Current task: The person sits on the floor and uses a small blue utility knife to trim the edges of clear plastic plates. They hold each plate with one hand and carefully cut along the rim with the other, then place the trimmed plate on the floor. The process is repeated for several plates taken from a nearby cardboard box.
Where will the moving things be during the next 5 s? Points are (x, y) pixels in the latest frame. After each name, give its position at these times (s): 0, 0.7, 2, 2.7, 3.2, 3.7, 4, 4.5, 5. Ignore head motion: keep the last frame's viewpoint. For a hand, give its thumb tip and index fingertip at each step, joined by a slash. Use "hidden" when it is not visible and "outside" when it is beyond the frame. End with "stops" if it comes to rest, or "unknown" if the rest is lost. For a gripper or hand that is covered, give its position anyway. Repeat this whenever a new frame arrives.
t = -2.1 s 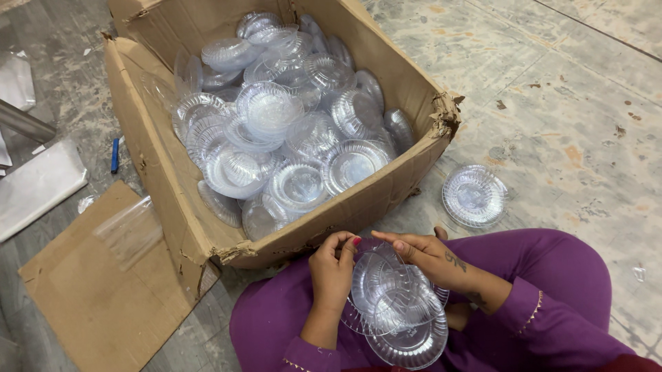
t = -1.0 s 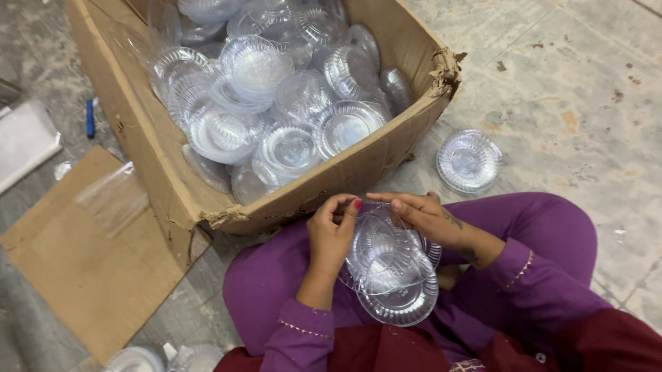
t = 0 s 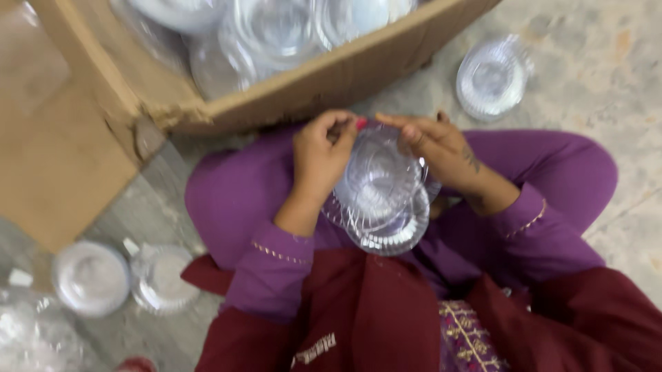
small blue utility knife: hidden hidden (430, 131) (418, 181) (411, 180) (414, 179) (417, 185) (419, 183) (428, 159)
clear ribbed plastic plate: (374, 178) (377, 181) (377, 200) (384, 233) (372, 231) (367, 223) (365, 215) (366, 216) (373, 181)
left hand: (355, 123)/(354, 118) (364, 129)/(362, 128) (376, 153)/(374, 146) (393, 179)/(393, 174) (385, 177)/(385, 171) (380, 169)/(377, 164) (374, 163)/(372, 156) (375, 162)/(372, 157) (351, 132)/(350, 129)
right hand: (406, 132)/(383, 120) (412, 132)/(389, 124) (433, 113)/(421, 132) (467, 242)/(420, 192) (440, 252)/(414, 183) (429, 230)/(414, 179) (421, 221)/(417, 183) (422, 232)/(419, 187) (425, 172)/(424, 170)

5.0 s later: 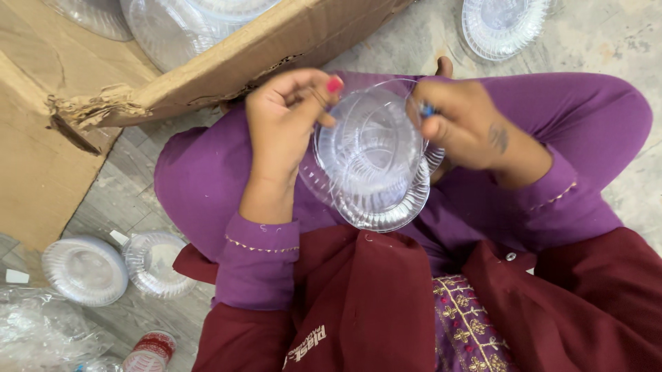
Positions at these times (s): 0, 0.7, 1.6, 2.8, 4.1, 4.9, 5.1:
small blue utility knife: (426, 111) hidden (453, 77) (487, 18) (439, 115) (435, 114) (433, 106)
clear ribbed plastic plate: (362, 145) (505, 26) outside stops
clear ribbed plastic plate: (398, 127) (398, 125) (394, 129) (403, 37) (386, 171) (377, 160) (374, 160)
left hand: (333, 84)/(332, 79) (383, 100)/(363, 81) (339, 86)/(344, 79) (338, 57)/(326, 21) (372, 106)/(378, 105) (374, 101)/(375, 100) (363, 91)/(367, 91)
right hand: (424, 128)/(422, 123) (567, 6)/(571, 16) (428, 103)/(428, 79) outside (475, 166)/(431, 128) (449, 188)/(442, 125) (432, 176)/(413, 117)

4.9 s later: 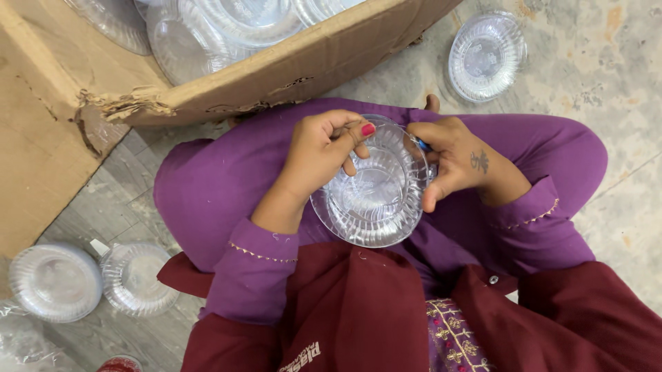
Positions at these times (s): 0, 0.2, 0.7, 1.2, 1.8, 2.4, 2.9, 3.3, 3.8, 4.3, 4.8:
small blue utility knife: (422, 145) (420, 138) (416, 121) (412, 104) (393, 105) (380, 109) (385, 104) (387, 103) (388, 99) (384, 104) (384, 112)
clear ribbed plastic plate: (369, 183) (365, 183) (366, 160) (361, 157) (350, 157) (355, 164) (355, 163) (355, 162) (354, 160) (351, 157) (355, 161)
left hand: (368, 130)/(369, 130) (358, 121)/(361, 122) (343, 125)/(339, 117) (338, 120)/(331, 115) (331, 120)/(323, 118) (325, 113)/(317, 117) (326, 114)/(318, 117) (329, 116)/(322, 119) (326, 111)/(319, 114) (330, 112)/(321, 116) (336, 117)/(327, 121)
right hand: (434, 211)/(428, 156) (418, 199)/(402, 148) (399, 127)/(391, 128) (395, 118)/(385, 116) (376, 120)/(372, 122) (380, 120)/(384, 110) (376, 114)/(383, 103) (372, 112)/(379, 105) (372, 109)/(382, 100) (376, 114)/(381, 98) (378, 116)/(380, 109)

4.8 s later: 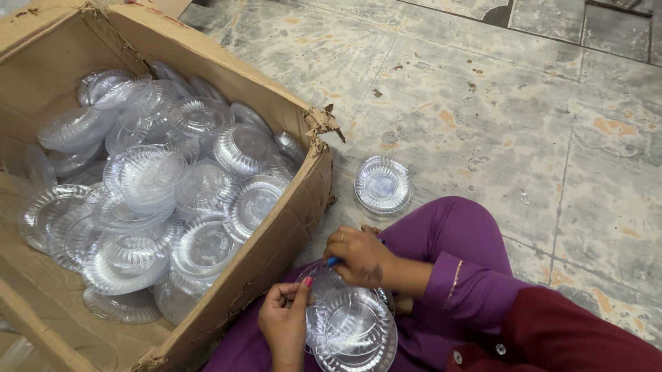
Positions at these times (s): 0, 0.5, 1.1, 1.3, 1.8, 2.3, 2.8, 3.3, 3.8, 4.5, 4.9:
small blue utility knife: (333, 261) (351, 262) (340, 246) (350, 264) (359, 278) (365, 281) (366, 280) (366, 282) (361, 272) (359, 275) (362, 279)
clear ribbed plastic plate: (337, 308) (333, 313) (340, 308) (344, 319) (350, 347) (353, 346) (347, 341) (344, 341) (342, 328) stops
left hand: (308, 282)/(304, 288) (321, 300)/(313, 302) (300, 278)/(298, 274) (313, 278)/(317, 287) (329, 287)/(334, 297) (336, 288)/(338, 299) (330, 286)/(332, 298) (328, 286)/(329, 299) (319, 278)/(322, 293) stops
right hand: (331, 266)/(329, 261) (348, 291)/(345, 290) (327, 263)/(325, 261) (334, 248)/(319, 262) (386, 302)/(365, 287) (415, 333)/(378, 284) (400, 320)/(384, 285) (378, 311)/(382, 287) (413, 315)/(375, 273) (399, 322)/(376, 278) (396, 328)/(379, 281)

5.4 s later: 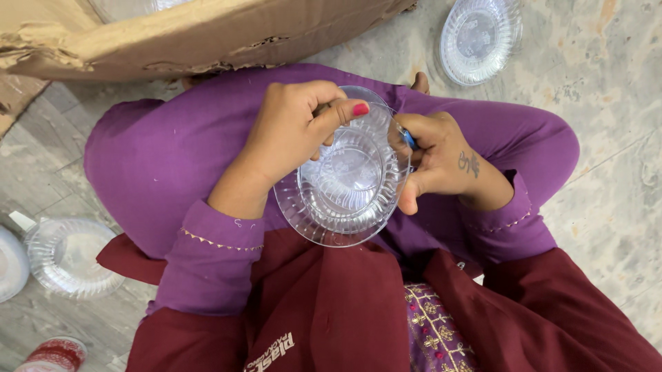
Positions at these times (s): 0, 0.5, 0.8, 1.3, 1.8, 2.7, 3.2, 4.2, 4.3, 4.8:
small blue utility knife: (408, 137) (408, 160) (417, 157) (409, 141) (413, 135) (422, 124) (417, 123) (414, 123) (413, 123) (411, 113)
clear ribbed plastic plate: (339, 174) (336, 191) (335, 176) (343, 175) (347, 165) (350, 153) (349, 154) (341, 134) (341, 132) (341, 123)
left hand: (364, 106)/(349, 118) (365, 121)/(354, 127) (353, 104)/(343, 119) (357, 105)/(345, 118) (364, 99)/(346, 110) (351, 76)/(342, 93) (354, 79)/(344, 93) (330, 62)/(319, 89) (329, 60)/(318, 87) (322, 53)/(314, 78)
right hand: (413, 209)/(417, 151) (399, 225)/(419, 171) (401, 214)/(423, 169) (402, 239)/(408, 154) (405, 224)/(410, 151) (417, 214)/(424, 137) (410, 207)/(419, 139) (397, 169)/(413, 131) (397, 164)/(410, 131) (397, 201)/(404, 85)

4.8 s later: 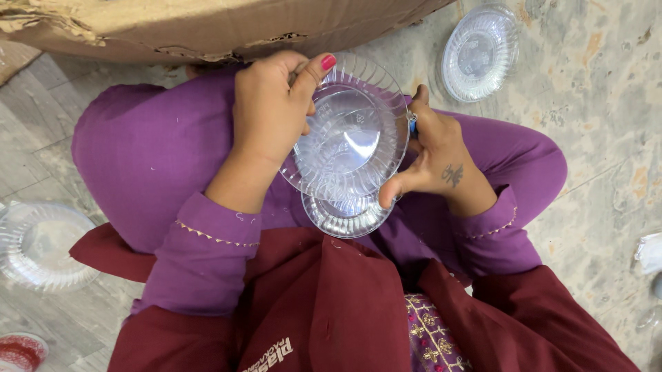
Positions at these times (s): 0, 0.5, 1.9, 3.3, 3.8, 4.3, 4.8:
small blue utility knife: (412, 124) (410, 127) (398, 68) (467, 52) (459, 19) (445, 93) (448, 98)
clear ribbed plastic plate: (342, 127) (342, 120) (101, 295) hidden hidden hidden hidden
clear ribbed plastic plate: hidden hidden (363, 106) (384, 60) (382, 61) (376, 101) (381, 126)
left hand: (330, 55)/(319, 80) (324, 47)/(312, 79) (75, 287)/(31, 295) (339, 49)/(338, 36) (338, 31)/(341, 24) (374, 49)/(362, 57) (385, 77)/(374, 80)
right hand: (392, 210)/(406, 96) (382, 183)/(403, 117) (372, 98)/(396, 63) (448, 32)/(448, 26) (470, 28)/(455, 5) (473, 59)/(437, 74) (472, 71)/(435, 100)

